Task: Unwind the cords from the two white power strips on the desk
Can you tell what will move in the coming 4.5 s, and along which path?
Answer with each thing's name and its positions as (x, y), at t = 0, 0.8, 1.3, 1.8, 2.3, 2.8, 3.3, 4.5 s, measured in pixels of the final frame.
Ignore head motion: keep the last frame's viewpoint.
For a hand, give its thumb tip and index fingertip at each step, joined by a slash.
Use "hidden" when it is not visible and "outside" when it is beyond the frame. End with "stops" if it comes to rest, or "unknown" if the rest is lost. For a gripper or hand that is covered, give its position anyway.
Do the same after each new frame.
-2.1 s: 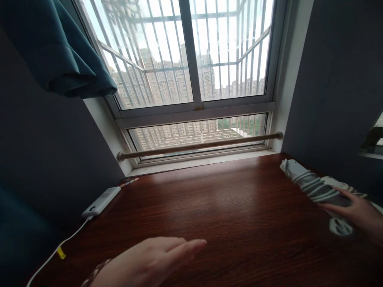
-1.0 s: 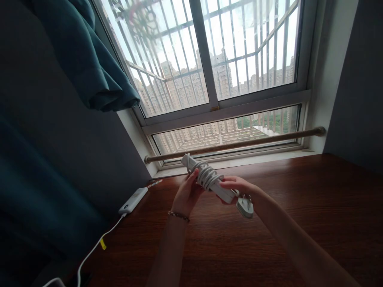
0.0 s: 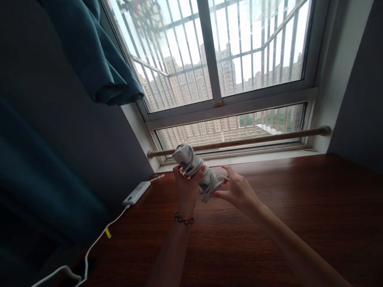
white power strip with blue sockets and grey cord: (197, 168) (221, 184) (229, 169) (222, 176) (223, 183) (224, 187) (215, 188) (213, 193)
left hand: (204, 167)/(186, 165) (214, 169)/(212, 171) (231, 186)/(231, 185) (231, 196)/(229, 176) (230, 204)/(223, 176) (235, 205)/(226, 174) (226, 198)/(229, 180) (227, 197)/(230, 179)
right hand: (211, 194)/(221, 167) (216, 190)/(217, 173) (228, 166)/(231, 164) (219, 179)/(230, 158) (220, 176)/(233, 156) (220, 174)/(227, 160) unknown

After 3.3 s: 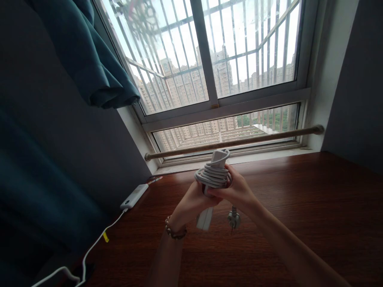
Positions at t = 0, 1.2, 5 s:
white power strip with blue sockets and grey cord: (212, 188) (210, 193) (203, 221)
left hand: (222, 198)/(226, 180) (223, 197)/(226, 179) (214, 186)/(219, 187)

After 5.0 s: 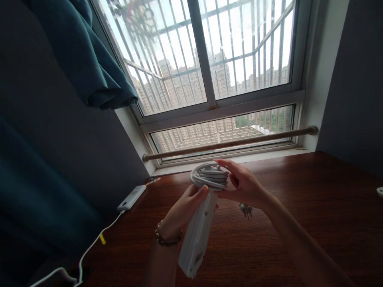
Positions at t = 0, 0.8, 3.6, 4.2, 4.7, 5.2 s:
white power strip with blue sockets and grey cord: (200, 219) (205, 215) (197, 212) (203, 212) (208, 213) (203, 219)
left hand: (210, 185)/(216, 186) (228, 206)/(222, 177) (205, 220)/(208, 202) unknown
right hand: (218, 193)/(216, 162) (225, 204)/(215, 167) (226, 179)/(225, 169) (226, 179)/(224, 170) (216, 189)/(212, 180) (217, 186)/(214, 173)

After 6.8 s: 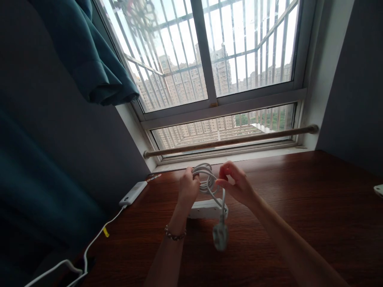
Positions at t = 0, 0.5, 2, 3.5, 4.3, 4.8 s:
left hand: (196, 174)/(197, 176) (194, 169)/(194, 173) (201, 174)/(199, 175) (227, 194)/(226, 181) (215, 185)/(215, 177) (219, 223)/(221, 196)
right hand: (217, 182)/(222, 178) (232, 178)/(227, 181) (215, 191)/(213, 194) (222, 176)/(218, 163) (230, 177)/(217, 174) (246, 156)/(240, 148)

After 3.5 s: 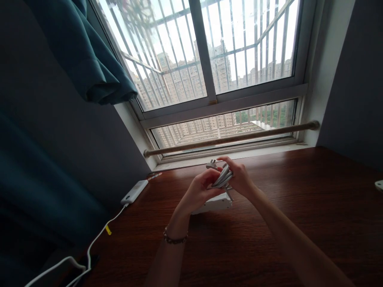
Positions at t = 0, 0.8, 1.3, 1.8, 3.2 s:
white power strip with blue sockets and grey cord: (211, 203) (208, 213) (210, 204) (183, 183) (175, 187)
left hand: (226, 192)/(225, 179) (214, 183)/(214, 175) (219, 220)/(221, 194) unknown
right hand: (222, 173)/(217, 161) (229, 174)/(216, 172) (245, 153)/(239, 146) (272, 143)/(267, 138) (240, 174)/(241, 173)

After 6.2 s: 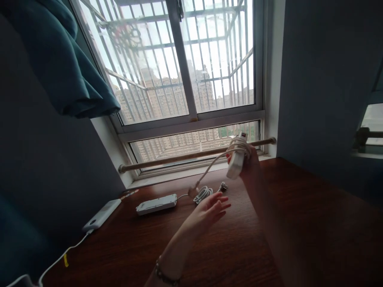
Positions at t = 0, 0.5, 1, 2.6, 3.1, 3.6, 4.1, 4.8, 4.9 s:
off-white power strip with red switch: (238, 155) (202, 180) (188, 179) (183, 176) (201, 181) (198, 165) (193, 163) (197, 163) (199, 163)
right hand: (248, 144)/(234, 144) (208, 161)/(205, 162) (208, 160)/(204, 160) (209, 173)/(206, 166) (214, 162)/(211, 165) (230, 159)/(233, 155) (246, 157)/(248, 167) (204, 179)/(209, 170) (206, 177)/(208, 164)

